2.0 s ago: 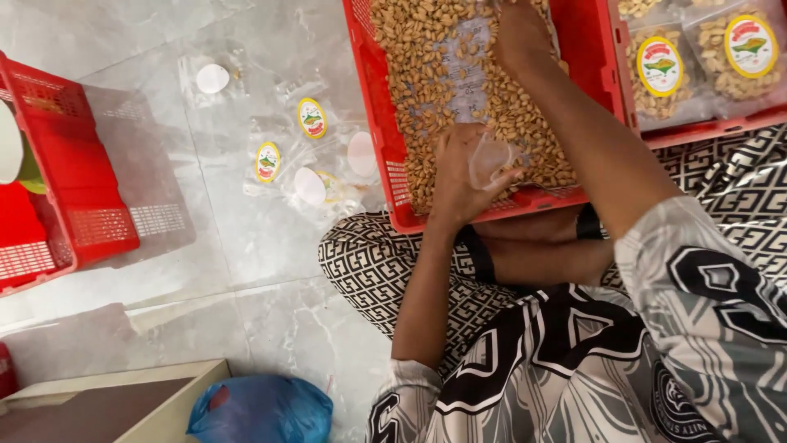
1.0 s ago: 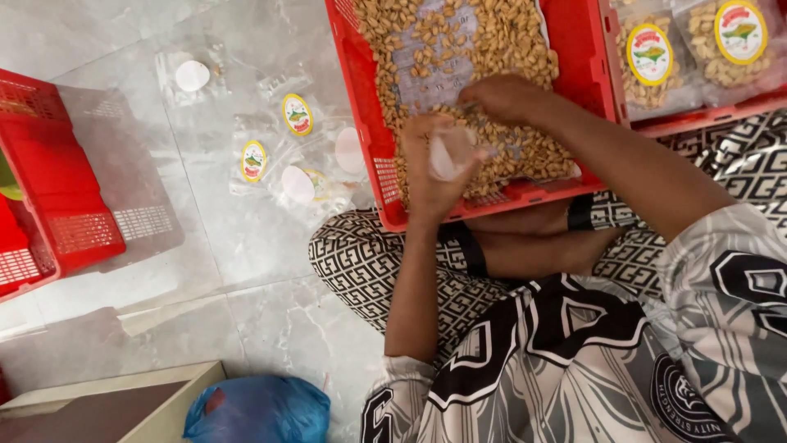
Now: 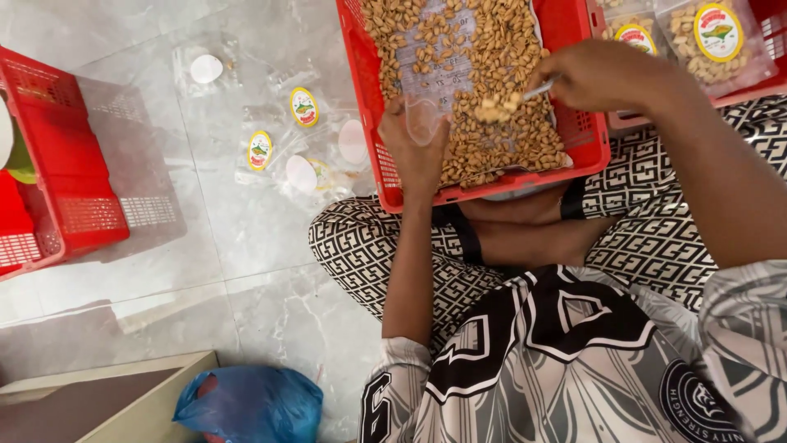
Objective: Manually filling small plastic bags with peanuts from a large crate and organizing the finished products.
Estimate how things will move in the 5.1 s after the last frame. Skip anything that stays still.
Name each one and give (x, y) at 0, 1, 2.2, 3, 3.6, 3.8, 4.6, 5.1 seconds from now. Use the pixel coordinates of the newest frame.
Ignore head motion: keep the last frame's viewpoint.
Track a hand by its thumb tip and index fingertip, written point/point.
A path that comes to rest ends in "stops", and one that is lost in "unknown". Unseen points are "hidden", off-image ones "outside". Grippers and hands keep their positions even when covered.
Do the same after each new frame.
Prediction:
clear zip bag with yellow oval label: (425, 118) (437, 134) (416, 127) (437, 134) (444, 132) (442, 136) (417, 131) (408, 134)
metal spoon: (523, 97) (518, 135) (521, 129) (451, 129) hidden hidden (467, 156) (480, 154)
left hand: (449, 116)/(404, 98) (443, 123)/(411, 96) (450, 119)/(400, 99) (466, 127)/(423, 101) (474, 131)/(431, 105) (473, 133)/(428, 106) (453, 122)/(397, 106) (443, 121)/(384, 111)
right hand: (555, 86)/(531, 96) (550, 136)/(556, 138) (552, 122)/(533, 127) (455, 137)/(455, 124) (451, 154)/(451, 144) (468, 142)/(460, 136) (484, 151)/(473, 156) (499, 142)/(488, 147)

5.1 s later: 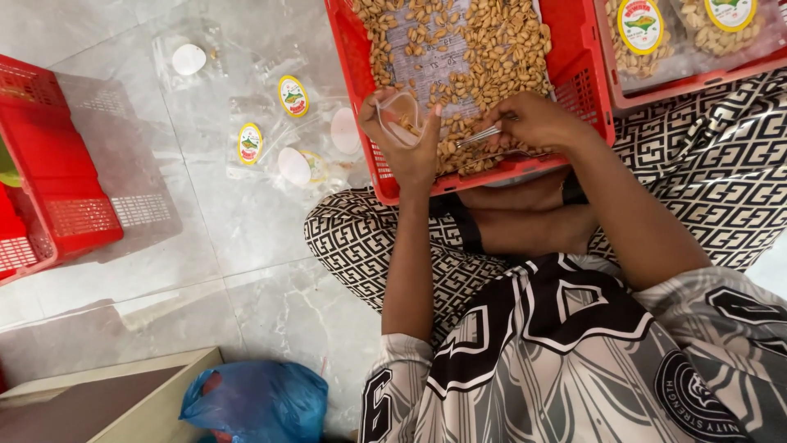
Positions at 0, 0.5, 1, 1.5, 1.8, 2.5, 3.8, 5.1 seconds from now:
clear zip bag with yellow oval label: (401, 119) (414, 113) (434, 114) (450, 110) (446, 115) (425, 138) (377, 126) (416, 131)
metal spoon: (478, 137) (530, 75) (458, 120) (472, 125) (479, 128) (494, 134) (512, 96) (537, 63)
left hand: (438, 104)/(375, 95) (449, 106)/(395, 85) (470, 112)/(414, 79) (469, 113)/(438, 87) (466, 118)/(434, 86) (382, 134)/(383, 91) (409, 115)/(366, 88) (420, 131)/(407, 87)
right hand: (497, 123)/(487, 129) (590, 65)/(561, 72) (462, 130)/(460, 125) (457, 154)/(449, 145) (463, 136)/(454, 131) (515, 108)/(505, 116) (564, 72)/(544, 79) (539, 70)/(496, 70)

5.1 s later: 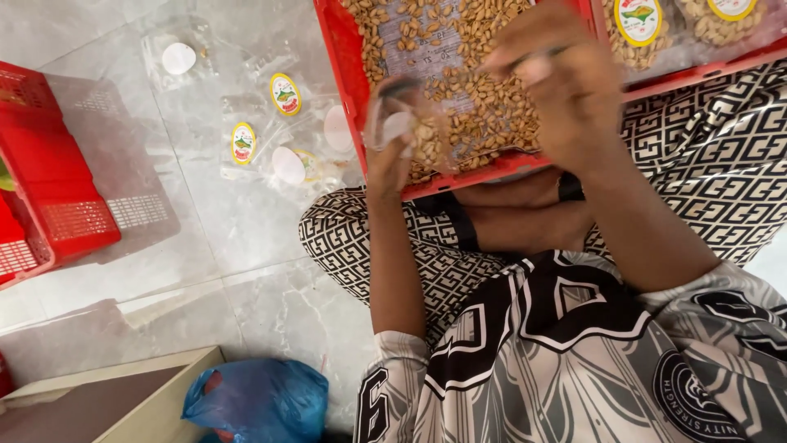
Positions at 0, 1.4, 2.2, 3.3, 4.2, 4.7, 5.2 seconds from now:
clear zip bag with yellow oval label: (409, 129) (420, 108) (472, 82) (458, 91) (388, 80) (361, 79) (369, 79)
metal spoon: (531, 60) hidden hidden hidden (436, 147) (437, 97) (458, 107)
left hand: (414, 129)/(399, 83) (404, 130)/(353, 93) (466, 136)/(456, 99) (464, 132)/(457, 121) (415, 116)/(384, 92) (397, 113)/(364, 89) (399, 113)/(372, 93)
right hand: (533, 68)/(489, 67) (442, 148)/(437, 119) (462, 115)/(457, 105) (468, 130)/(466, 118) (448, 132)/(440, 130) (449, 96)/(447, 100) (462, 97)/(463, 95)

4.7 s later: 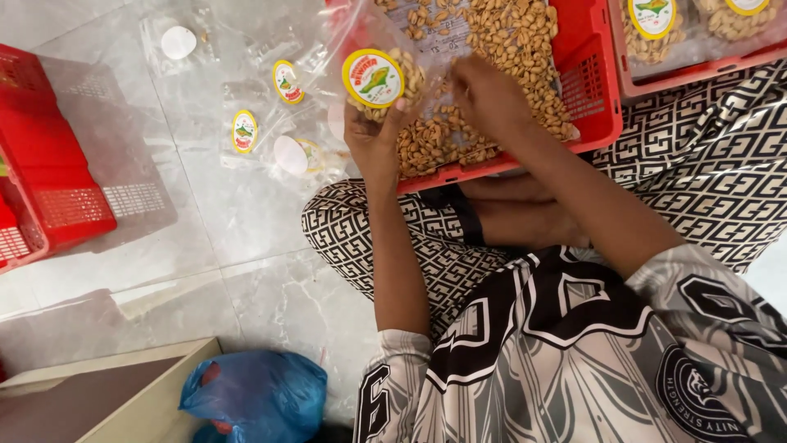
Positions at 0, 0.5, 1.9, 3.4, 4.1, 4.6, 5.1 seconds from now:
clear zip bag with yellow oval label: (369, 68) (377, 67) (447, 76) (452, 98) (473, 110) (469, 123) (469, 114)
metal spoon: (445, 89) (465, 99) hidden hidden hidden hidden hidden
left hand: (405, 103)/(372, 78) (407, 103)/(380, 83) (449, 121)/(431, 87) (455, 115)/(443, 96) (472, 128)/(469, 107) (457, 113)/(458, 101) (432, 105)/(446, 101)
right hand: (457, 87)/(454, 91) (470, 89)/(470, 87) unknown

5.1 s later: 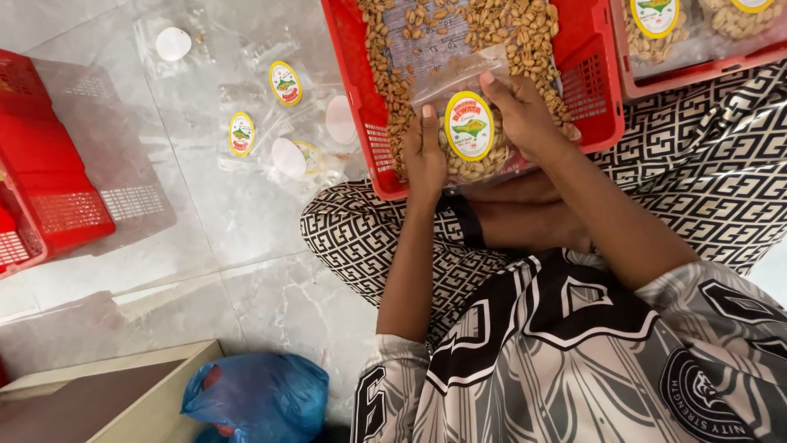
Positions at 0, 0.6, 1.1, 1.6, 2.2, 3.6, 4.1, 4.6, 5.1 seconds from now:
clear zip bag with yellow oval label: (467, 118) (463, 126) (463, 129) (463, 135) (462, 134) (473, 93) (476, 91) (469, 102) (475, 120)
left hand: (429, 110)/(445, 105) (436, 111)/(443, 120) (431, 109)/(438, 96) (448, 110)/(444, 103) (437, 111)/(439, 102) (468, 118)/(464, 114) (477, 113)/(466, 108) (476, 100)/(464, 105) (471, 100)/(463, 118)
right hand: (483, 76)/(487, 111) (463, 97)/(461, 108) (463, 93)/(458, 102) (453, 106)/(453, 104) (467, 93)/(470, 112) (505, 63)/(492, 71) (476, 104)/(471, 100) (471, 109)/(468, 114) (472, 108)/(465, 120)

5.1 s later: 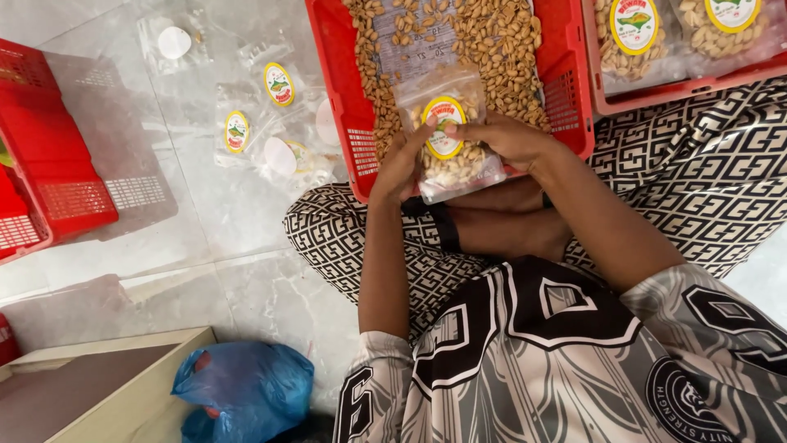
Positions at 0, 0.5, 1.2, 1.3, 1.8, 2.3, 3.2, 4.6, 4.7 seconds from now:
clear zip bag with yellow oval label: (448, 132) (448, 144) (444, 144) (446, 141) (451, 103) (446, 99) (443, 124) stops
left hand: (442, 113)/(439, 128) (439, 119)/(441, 121) (437, 121)/(435, 120) (440, 123)/(440, 117) (450, 127)/(437, 102) (439, 120)/(435, 117) (442, 118)/(431, 128) (409, 112)/(426, 124) (412, 113)/(426, 127)
right hand: (444, 121)/(439, 130) (448, 127)/(442, 129) (445, 119)/(439, 133) (446, 114)/(440, 128) (443, 107)/(447, 116) (442, 117)/(454, 131) (445, 128)/(445, 131) (443, 143)/(441, 145) (444, 142)/(440, 143)

